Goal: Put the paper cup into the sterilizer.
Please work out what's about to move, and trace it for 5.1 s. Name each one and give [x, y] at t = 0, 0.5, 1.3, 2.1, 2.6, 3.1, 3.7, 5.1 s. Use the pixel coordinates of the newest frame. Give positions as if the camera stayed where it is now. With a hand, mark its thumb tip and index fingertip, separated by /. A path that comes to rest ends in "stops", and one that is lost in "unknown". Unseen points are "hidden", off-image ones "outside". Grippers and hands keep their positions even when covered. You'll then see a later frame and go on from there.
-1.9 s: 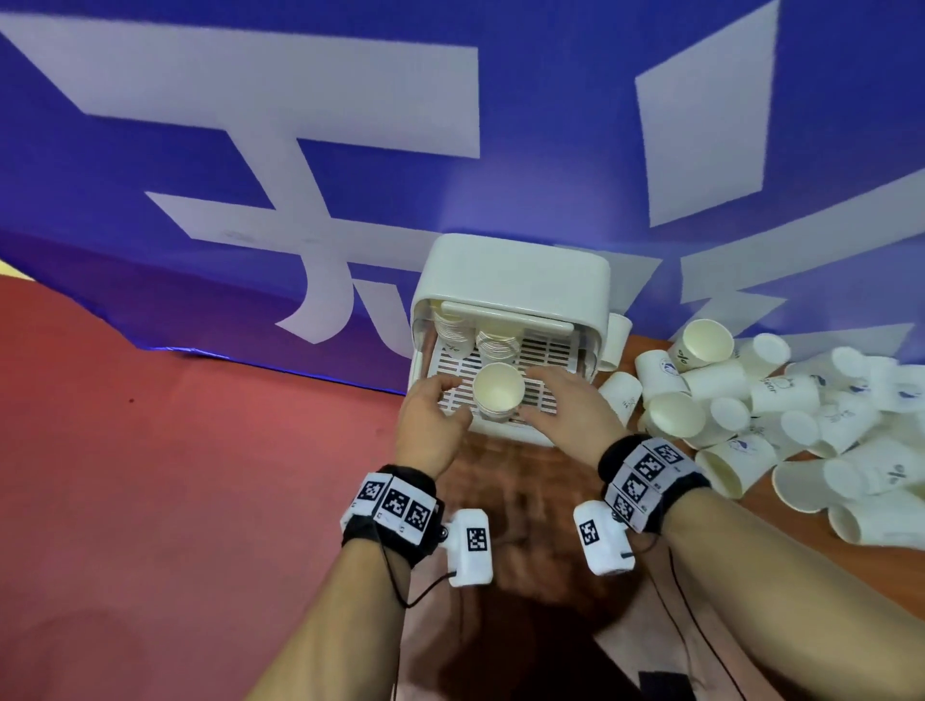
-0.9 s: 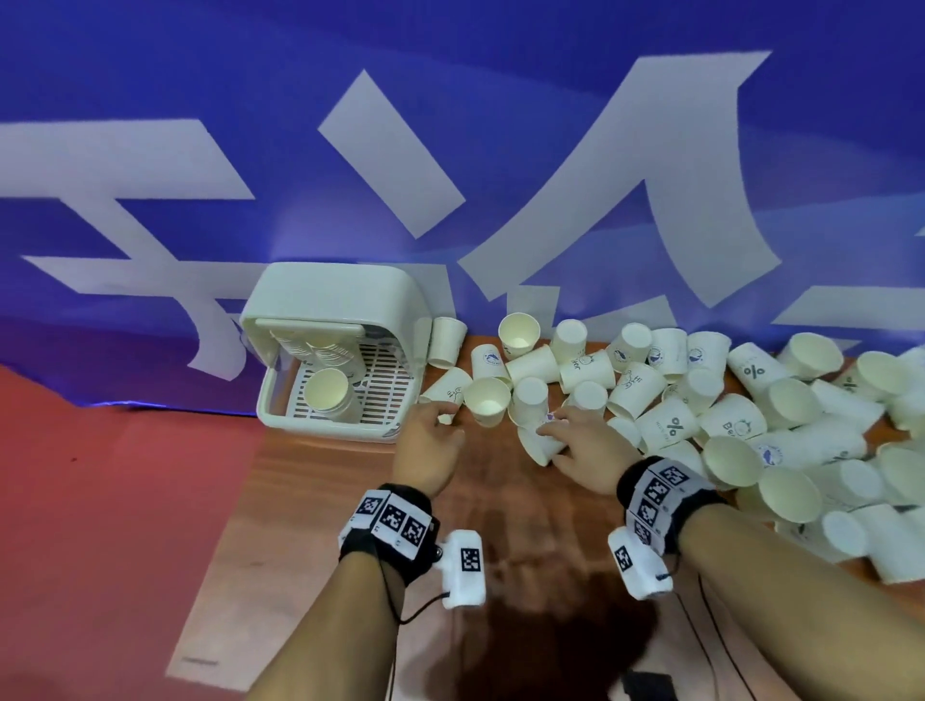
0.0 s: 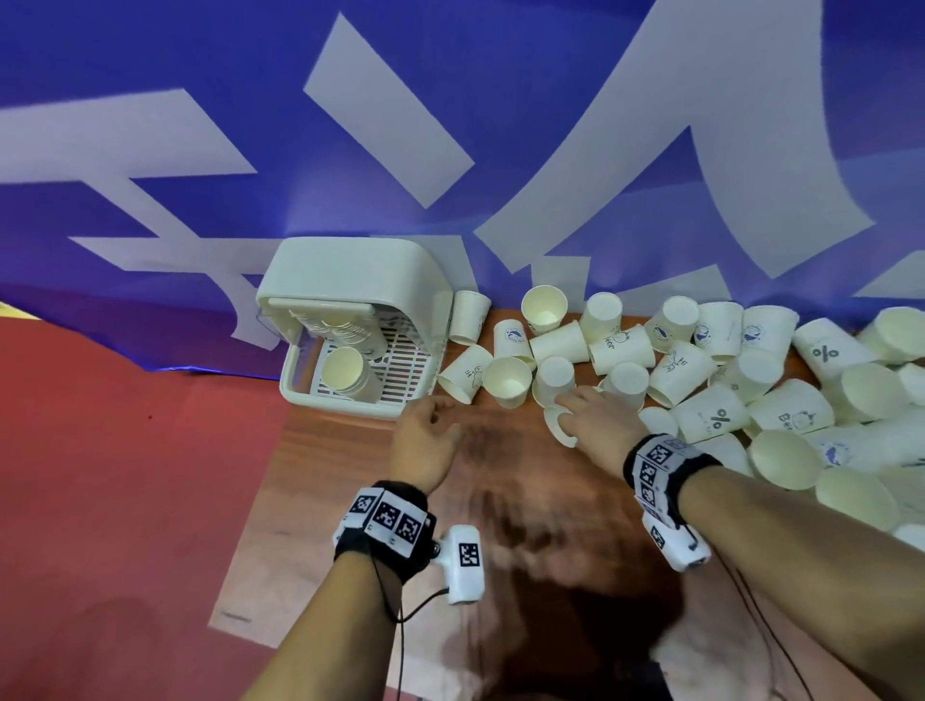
white paper cup: [507, 382] [508, 380] [517, 389] [444, 375] [324, 368] [322, 355] [357, 366] hidden
paper cup with blue logo: [561, 423] [587, 382] [642, 363] [533, 358] [424, 358] [393, 354] [393, 357] [337, 365]
left hand: [461, 426]/[456, 404] [509, 400]/[500, 375] [542, 394]/[528, 381] [451, 391]/[434, 348] [323, 381]/[294, 342] [312, 374]/[290, 330] [352, 376]/[328, 340] [268, 379]/[268, 355]
right hand: [588, 432]/[567, 420] [595, 401]/[611, 402] [656, 360]/[695, 382] [534, 359]/[549, 311] [418, 364]/[435, 324] [383, 380]/[393, 321] [377, 375]/[392, 325] [320, 384]/[319, 335]

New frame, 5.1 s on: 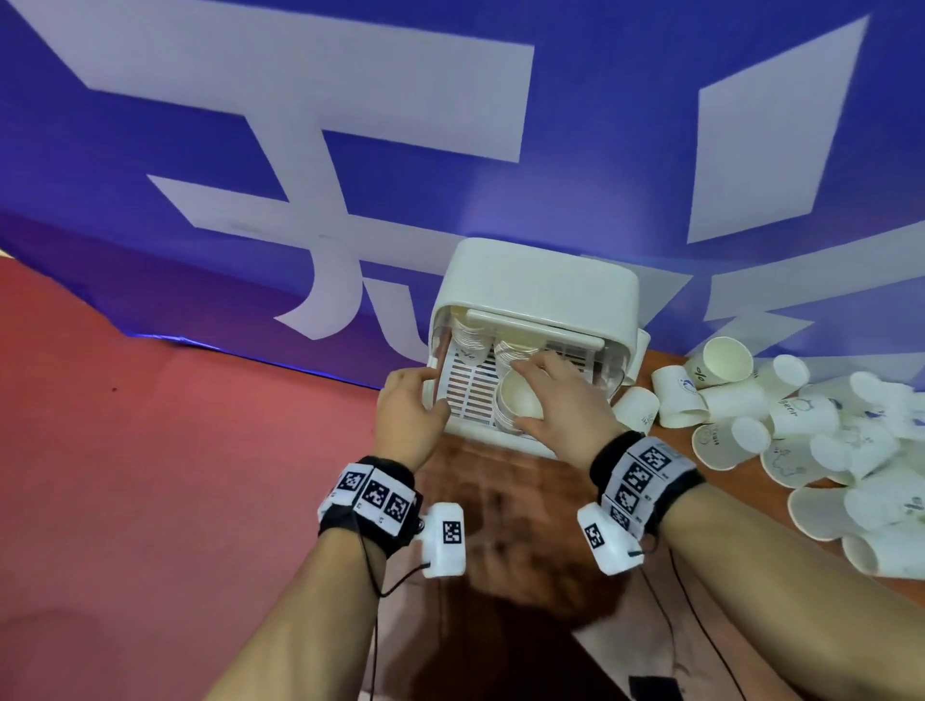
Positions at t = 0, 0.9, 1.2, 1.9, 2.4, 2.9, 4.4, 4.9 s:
paper cup with dark lettering: [634, 409] [634, 409] [634, 409] [634, 409] [639, 417] [632, 411] [686, 436] [622, 446]
white paper cup: [730, 442] [730, 442] [730, 442] [727, 446] [706, 441] [689, 449] [692, 393] [626, 415]
left hand: [440, 402]/[435, 373] [442, 409]/[440, 381] [496, 429]/[493, 397] [687, 468]/[671, 431] [672, 449]/[645, 413] [668, 440]/[642, 399] [721, 446]/[690, 406] [674, 489]/[618, 406]
right hand: [514, 420]/[515, 361] [512, 420]/[520, 364] [571, 424]/[570, 384] [809, 476]/[800, 439] [784, 457]/[767, 416] [744, 450]/[724, 412] [783, 438]/[805, 409] [687, 467]/[693, 379]

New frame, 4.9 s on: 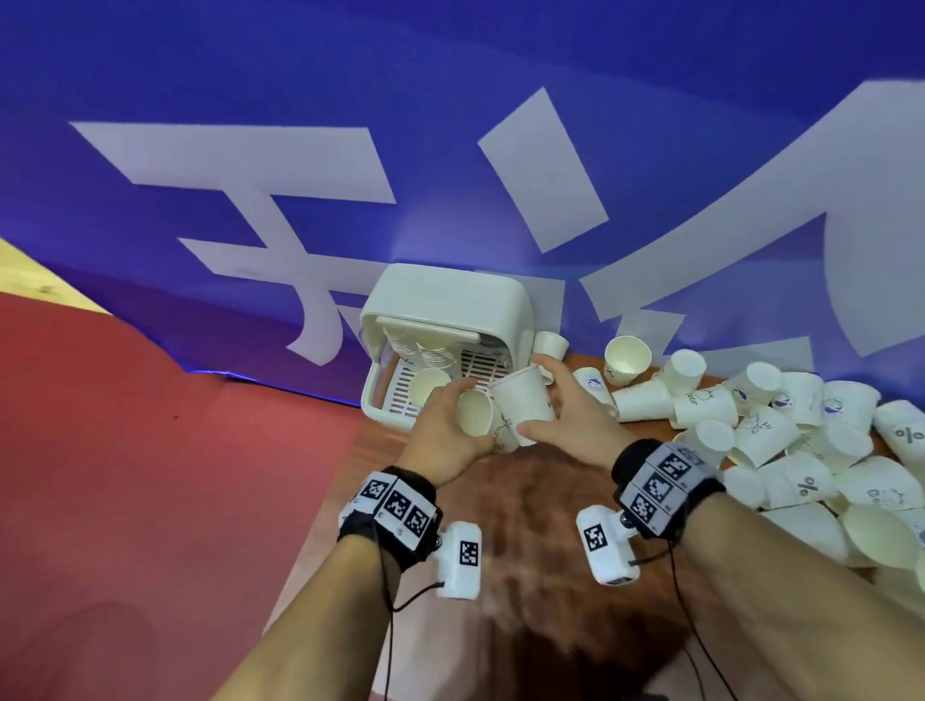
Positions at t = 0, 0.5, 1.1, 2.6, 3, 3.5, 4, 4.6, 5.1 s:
paper cup with dark lettering: [483, 416] [421, 392] [405, 362] [432, 387] [418, 387] hidden hidden hidden hidden
white paper cup: [525, 403] [479, 398] [490, 373] [477, 380] [448, 375] [427, 387] stops
left hand: [501, 442]/[474, 382] [440, 407]/[418, 370] [420, 373]/[396, 338] [441, 405]/[424, 365] [399, 397]/[398, 371] [378, 395]/[381, 375] [377, 397]/[380, 378] [450, 394]/[455, 373] [614, 425]/[623, 402]
right hand: [515, 425]/[530, 357] [464, 397]/[489, 383] [473, 388]/[488, 333] [471, 402]/[480, 347] [440, 393]/[452, 339] [411, 405]/[425, 353] [416, 409]/[434, 364] [492, 401]/[493, 381] [710, 440]/[707, 419]

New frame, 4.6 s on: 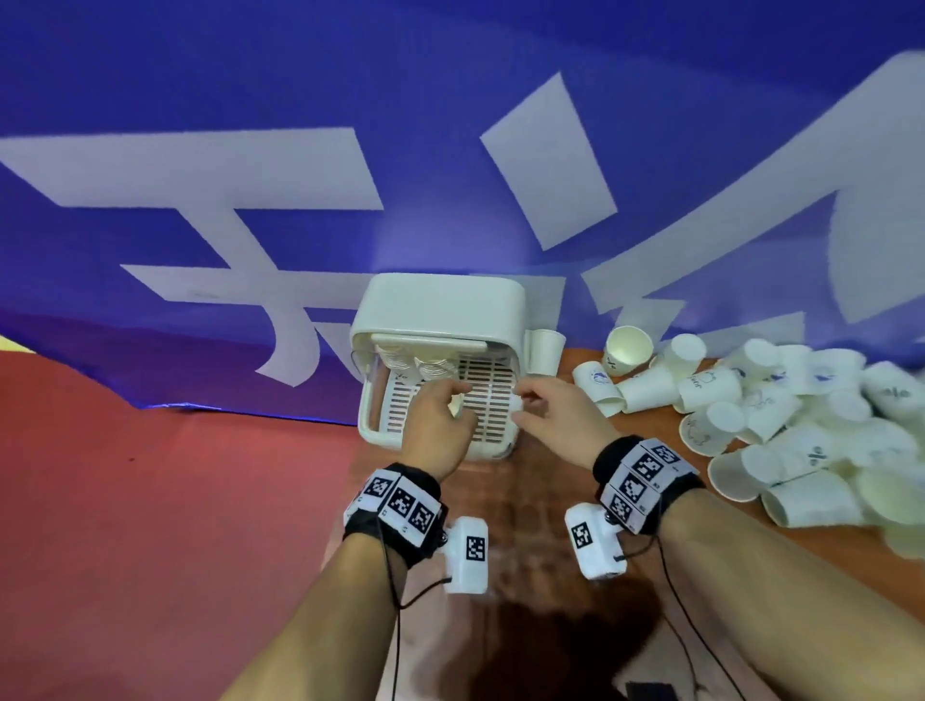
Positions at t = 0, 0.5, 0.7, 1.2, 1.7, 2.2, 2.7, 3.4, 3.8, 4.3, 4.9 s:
plain white paper cup: [545, 353] [545, 353] [545, 353] [545, 353] [545, 353] [545, 353] [545, 353] [561, 345] [577, 356] [590, 349] [598, 370]
paper cup with percent sign: [626, 350] [626, 350] [626, 350] [626, 350] [619, 343] [625, 353] [634, 356] [662, 349] [669, 354] [681, 348] [680, 358]
left hand: [468, 411]/[470, 388] [642, 423]/[647, 398] [662, 424]/[667, 398] [620, 399]/[613, 376] [591, 382]/[580, 362] [588, 384]/[577, 363] [594, 374]/[576, 358] [583, 365]/[563, 342] [589, 370]/[568, 341] [607, 359]/[582, 342] [617, 387]/[580, 345]
right hand: [514, 413]/[510, 391] [741, 428]/[733, 406] [778, 429]/[770, 403] [697, 380]/[682, 347] [647, 376]/[610, 344] [651, 365]/[621, 350] [657, 368]/[633, 340] [678, 357]/[678, 320] [683, 361]/[684, 326] [700, 351]/[700, 311] [711, 385]/[708, 321]

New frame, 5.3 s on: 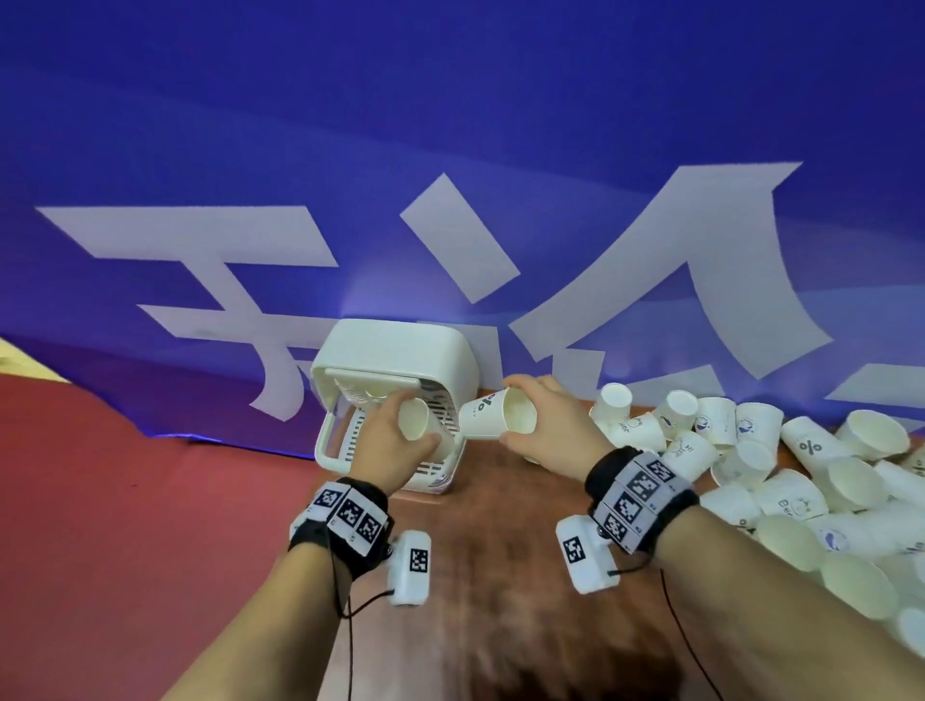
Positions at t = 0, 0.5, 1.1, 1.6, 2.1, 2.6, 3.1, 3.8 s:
stack of white paper cups: [385, 445] [385, 445] [385, 445] [385, 445] [385, 445] [385, 445] [390, 441] [421, 416]
plain white paper cup: [423, 425] [354, 419] [375, 423] [385, 432] [365, 431] hidden hidden hidden
paper cup with percent sign: [497, 415] [423, 408] [425, 412] [419, 415] [369, 420] [366, 432] [378, 429] [408, 405]
left hand: [436, 438]/[416, 394] [356, 441]/[347, 392] [386, 438]/[369, 404] [393, 449]/[377, 409] [352, 453]/[354, 419] [328, 449]/[330, 425] [351, 429]/[352, 421] [390, 417]/[399, 411]
right hand: [504, 436]/[504, 380] [430, 432]/[435, 375] [429, 433]/[441, 376] [418, 437]/[436, 386] [368, 437]/[378, 388] [358, 446]/[373, 403] [369, 441]/[396, 407] [413, 425]/[411, 418]

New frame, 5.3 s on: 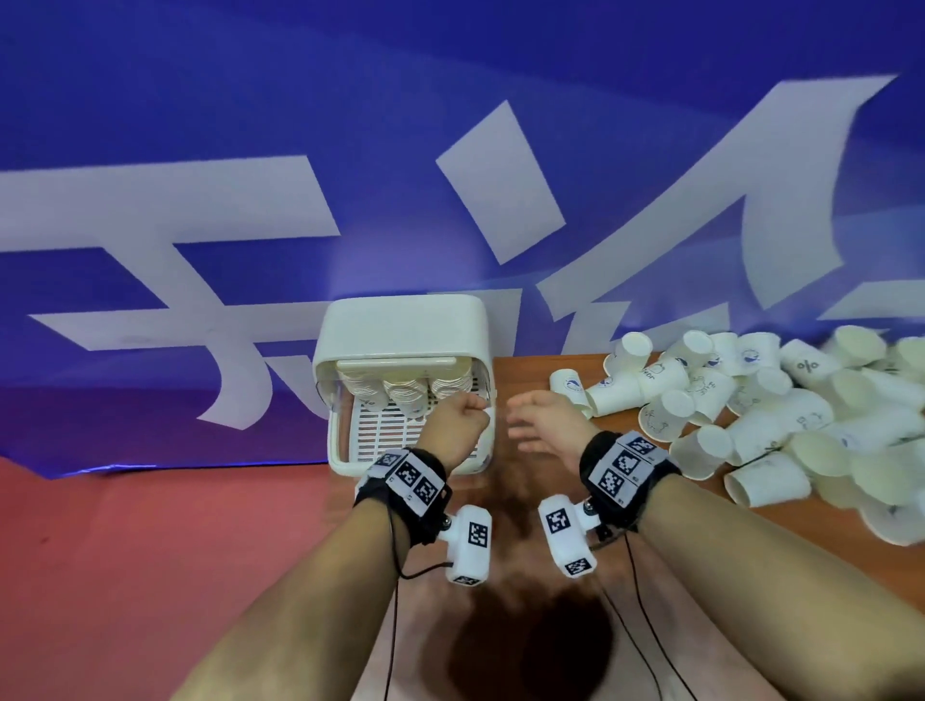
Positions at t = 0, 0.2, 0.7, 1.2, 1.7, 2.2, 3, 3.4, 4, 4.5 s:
paper cup with blue logo: [569, 390] [569, 390] [569, 390] [571, 390] [568, 399] [566, 414] [540, 426] [455, 436] [368, 431] [375, 429]
paper cup with blue logo: [616, 395] [616, 395] [616, 395] [616, 393] [603, 405] [592, 409] [566, 404] [508, 400] [437, 421] [427, 424]
left hand: [482, 415]/[489, 407] [536, 415]/[540, 408] [587, 415]/[574, 400] [596, 397]/[550, 395] [585, 409]/[542, 397] [582, 425]/[544, 400] [556, 443]/[526, 410] [463, 451]/[434, 418] [379, 448]/[351, 413] [389, 442]/[366, 408]
right hand: [513, 410]/[507, 405] [574, 411]/[568, 404] [675, 406]/[661, 387] [673, 391]/[655, 368] [636, 398]/[617, 371] [636, 406]/[608, 387] [597, 419]/[578, 370] [523, 417]/[519, 380] [434, 444]/[429, 395] [420, 428]/[415, 384]

